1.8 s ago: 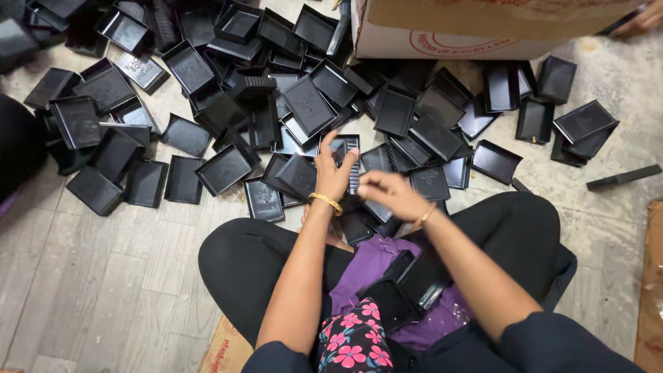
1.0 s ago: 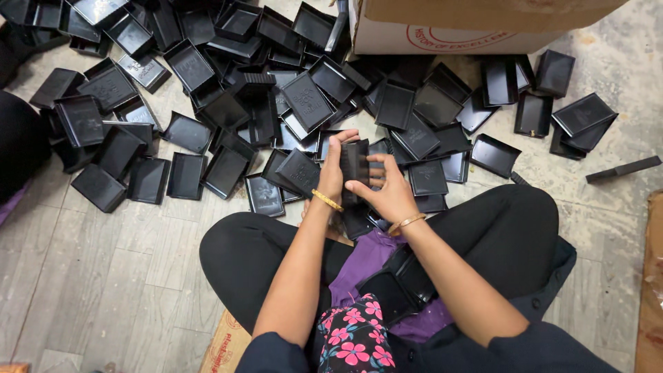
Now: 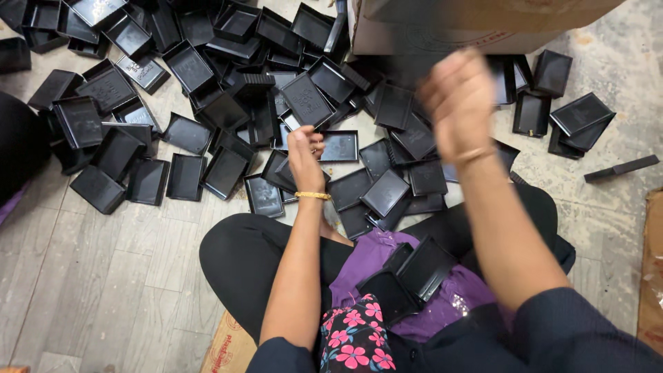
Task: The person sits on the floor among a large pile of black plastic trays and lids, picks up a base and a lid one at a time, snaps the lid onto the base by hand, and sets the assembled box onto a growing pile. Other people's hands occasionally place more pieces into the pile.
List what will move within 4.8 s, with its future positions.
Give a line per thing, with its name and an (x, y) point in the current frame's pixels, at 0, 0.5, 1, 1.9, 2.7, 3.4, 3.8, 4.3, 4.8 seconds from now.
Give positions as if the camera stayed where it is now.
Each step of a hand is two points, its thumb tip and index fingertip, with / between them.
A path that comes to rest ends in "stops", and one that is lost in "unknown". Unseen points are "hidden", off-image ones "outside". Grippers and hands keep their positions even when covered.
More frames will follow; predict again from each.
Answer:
black ribbed plastic tray: hidden (377, 158) (343, 164) (342, 171) (337, 178) hidden hidden hidden hidden
black plastic lid: hidden (412, 148) (395, 141) (353, 167) (341, 173) hidden hidden hidden hidden
black ribbed plastic tray: (393, 106) (393, 106) (393, 106) (393, 106) (393, 106) (390, 105) (315, 159) (339, 160) (344, 167)
black plastic lid: hidden hidden hidden (413, 138) (413, 138) (413, 138) (412, 139) (394, 146) (355, 163)
left hand: (297, 133)/(313, 130) (346, 147)/(340, 144) (318, 134)/(344, 134) (321, 136)/(341, 135) (303, 145)/(320, 157) (320, 146)/(332, 145) (312, 146)/(298, 131) (312, 133)/(335, 129) (324, 132)/(349, 130)
right hand: (448, 51)/(459, 63) (385, 173)/(385, 165) (409, 159)/(412, 145) (353, 196)/(367, 169) (348, 203)/(363, 186) (376, 140)/(380, 135) (362, 165)/(382, 131) (380, 175)/(392, 176) (352, 199)/(368, 165)

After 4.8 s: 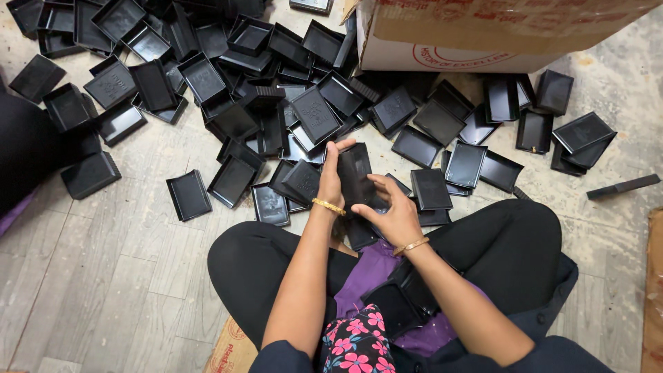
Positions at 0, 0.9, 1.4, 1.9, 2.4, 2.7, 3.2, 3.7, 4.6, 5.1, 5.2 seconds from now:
black plastic lid: (359, 174) (340, 176) hidden hidden hidden hidden hidden hidden hidden hidden hidden
black ribbed plastic tray: (344, 158) (344, 158) (344, 158) (341, 163) (359, 183) (366, 189) (375, 98) hidden hidden hidden hidden
black plastic lid: hidden (389, 192) (389, 192) (383, 202) (371, 178) (372, 186) (379, 94) hidden hidden hidden hidden
black ribbed plastic tray: (302, 181) (302, 181) (302, 181) (302, 181) (302, 181) (302, 181) (315, 174) (325, 168) (336, 172) (344, 180) (349, 178)
black plastic lid: (392, 308) (392, 308) (392, 308) (392, 308) (392, 308) (392, 308) (392, 308) (391, 276) (374, 159) (351, 179) (354, 175)
left hand: (329, 143)/(353, 142) (298, 147)/(323, 161) (323, 144)/(316, 144) (342, 142)/(333, 127) (348, 150)/(363, 144) (354, 149)/(370, 162) (287, 142)/(295, 140) (315, 158)/(311, 144) (311, 137)/(331, 128) (324, 138)/(350, 152) (317, 142)/(334, 155)
right hand: (355, 209)/(372, 176) (348, 209)/(359, 195) (365, 127)/(365, 114) (381, 205)/(367, 175) (357, 187)/(380, 162) (360, 189)/(363, 179) (392, 116)/(413, 130) (390, 243)/(385, 237) (364, 176)/(381, 150) (355, 192)/(353, 174) (359, 193)/(357, 178)

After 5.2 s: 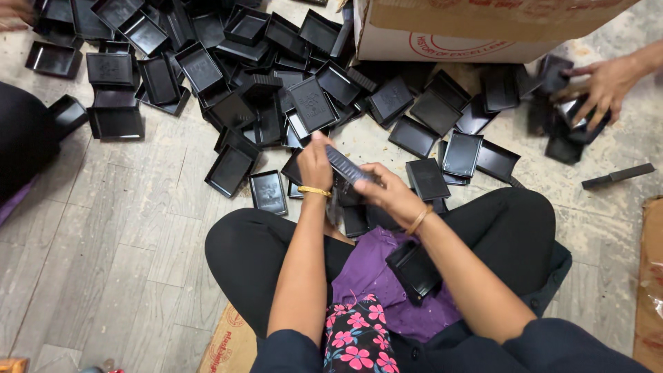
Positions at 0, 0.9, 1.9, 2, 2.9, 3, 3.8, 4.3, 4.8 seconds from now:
black plastic lid: hidden (366, 192) (362, 149) (349, 158) (334, 163) (333, 164) hidden hidden hidden
black ribbed plastic tray: hidden hidden hidden hidden hidden hidden (319, 137) (341, 163) (353, 168)
black plastic lid: (388, 212) (388, 212) (388, 212) (388, 212) hidden hidden (382, 196) (359, 166) (362, 166)
left hand: (315, 135)/(332, 149) (307, 164)/(301, 153) (293, 131)/(312, 129) (301, 132)/(323, 131) (277, 134)/(306, 150) (277, 130)/(307, 148) (308, 134)/(293, 111) (328, 132)/(351, 134) (346, 143)/(363, 135)
right hand: (357, 186)/(355, 171) (362, 182)/(357, 169) (354, 168)/(365, 133) (350, 171)/(358, 135) (344, 194)/(359, 176) (340, 191)/(357, 175) (388, 208)/(368, 183) (352, 182)/(365, 153) (357, 175)/(376, 146)

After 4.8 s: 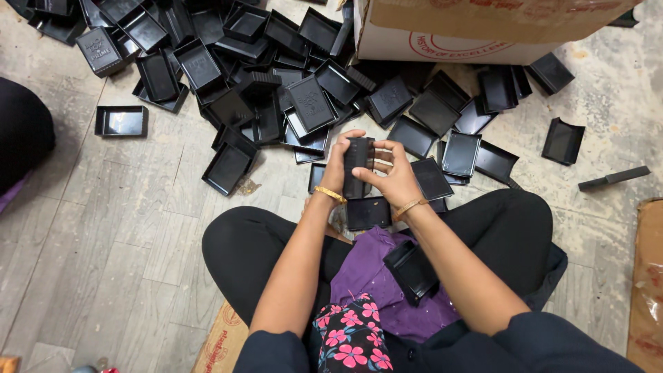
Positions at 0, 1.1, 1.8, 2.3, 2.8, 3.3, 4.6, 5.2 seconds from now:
black ribbed plastic tray: (320, 178) (330, 187) (337, 138) (350, 162) (354, 176) (393, 77) hidden hidden
black plastic lid: hidden hidden (362, 194) (365, 157) (357, 174) (393, 78) hidden hidden
black embossed plastic tray: (310, 102) (310, 102) (310, 102) (310, 102) (310, 102) (310, 102) (320, 146) (323, 150)
black plastic lid: hidden hidden hidden hidden hidden hidden (371, 165) (380, 175)
left hand: (345, 142)/(361, 134) (338, 172)/(340, 163) (333, 153)/(342, 122) (325, 132)/(348, 134) (331, 133)/(342, 148) (313, 136)/(314, 138) (312, 134)/(318, 122) (291, 120)/(315, 122)
right hand: (355, 174)/(374, 146) (402, 149)/(389, 129) (376, 200)/(381, 178) (364, 184)/(378, 153) (365, 186)/(358, 175) (413, 90)/(419, 89) (386, 169)/(396, 159) (381, 203)/(379, 174)

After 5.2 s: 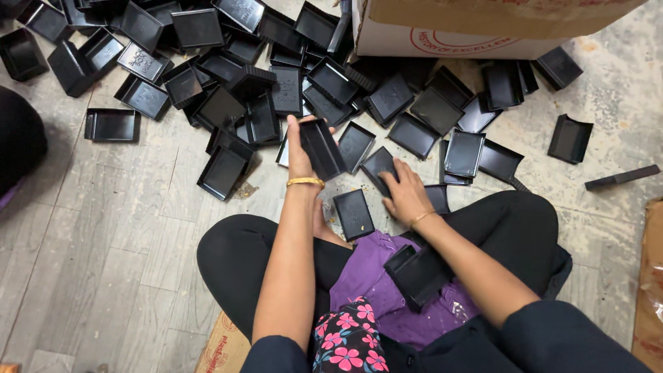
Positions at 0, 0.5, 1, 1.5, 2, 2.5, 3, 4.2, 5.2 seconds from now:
black embossed plastic tray: (322, 149) (338, 156) (347, 167) hidden hidden hidden hidden hidden hidden
black plastic lid: (381, 171) (351, 151) (353, 161) hidden hidden hidden hidden hidden hidden
black ribbed plastic tray: (353, 146) (353, 146) (353, 146) (356, 145) (343, 153) (362, 168) (371, 185) (361, 180) hidden
black plastic lid: (436, 110) (436, 110) (436, 110) (436, 110) (423, 128) (385, 135) (401, 163) (365, 176) hidden
left hand: (289, 117)/(314, 118) (316, 123)/(342, 119) (315, 123)/(330, 134) (356, 148)/(337, 144) (349, 145)/(331, 122) (350, 141)/(368, 138) (376, 157)/(396, 163) (332, 139)/(342, 151) (328, 163)/(335, 146)
right hand: (382, 199)/(379, 171) (349, 187)/(363, 151) (359, 191)/(363, 169) (499, 7)/(496, 34) (395, 164)/(393, 117) (378, 168)/(382, 167) (382, 180)/(391, 175) (366, 208)/(381, 200) (410, 127)/(399, 80)

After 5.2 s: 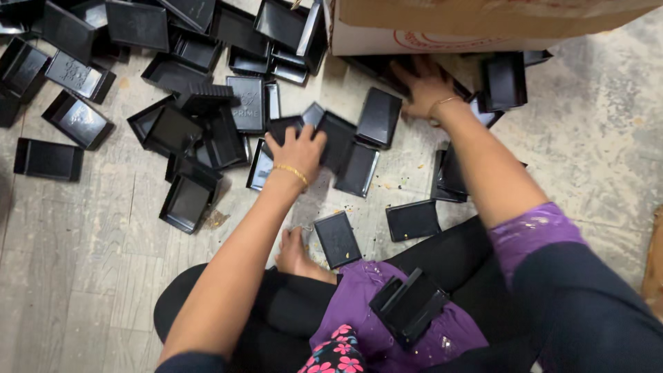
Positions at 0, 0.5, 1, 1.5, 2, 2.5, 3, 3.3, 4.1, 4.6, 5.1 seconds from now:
black embossed plastic tray: (378, 117) (319, 161) (281, 158) (271, 163) (313, 170) (336, 175) (344, 181) (345, 180) hidden hidden hidden
black plastic lid: hidden hidden hidden hidden (373, 121) (355, 163) (351, 175) (349, 167) hidden hidden hidden
black ribbed plastic tray: hidden hidden hidden hidden hidden hidden hidden hidden (312, 180) (332, 181) (331, 178)
black embossed plastic lid: hidden hidden hidden hidden hidden hidden hidden hidden (350, 187) (360, 168) (340, 176)
left hand: (315, 158)/(321, 139) (291, 154)/(292, 121) (240, 129)/(269, 118) (228, 139)/(257, 123) (281, 124)/(308, 125) (319, 130)/(339, 132) (335, 140)/(348, 140) (331, 134)/(311, 153) (294, 154)/(293, 148) (319, 151)/(332, 146) (298, 142)/(333, 144)
right hand: (402, 115)/(389, 61) (405, 132)/(394, 120) (353, 129)/(351, 122) (289, 48)/(309, 6) (382, 138)/(388, 90) (351, 191)/(366, 146) (356, 199)/(352, 166) (356, 195)/(362, 171) (367, 194)/(360, 182) (384, 154)/(379, 148) (335, 210)/(350, 168)

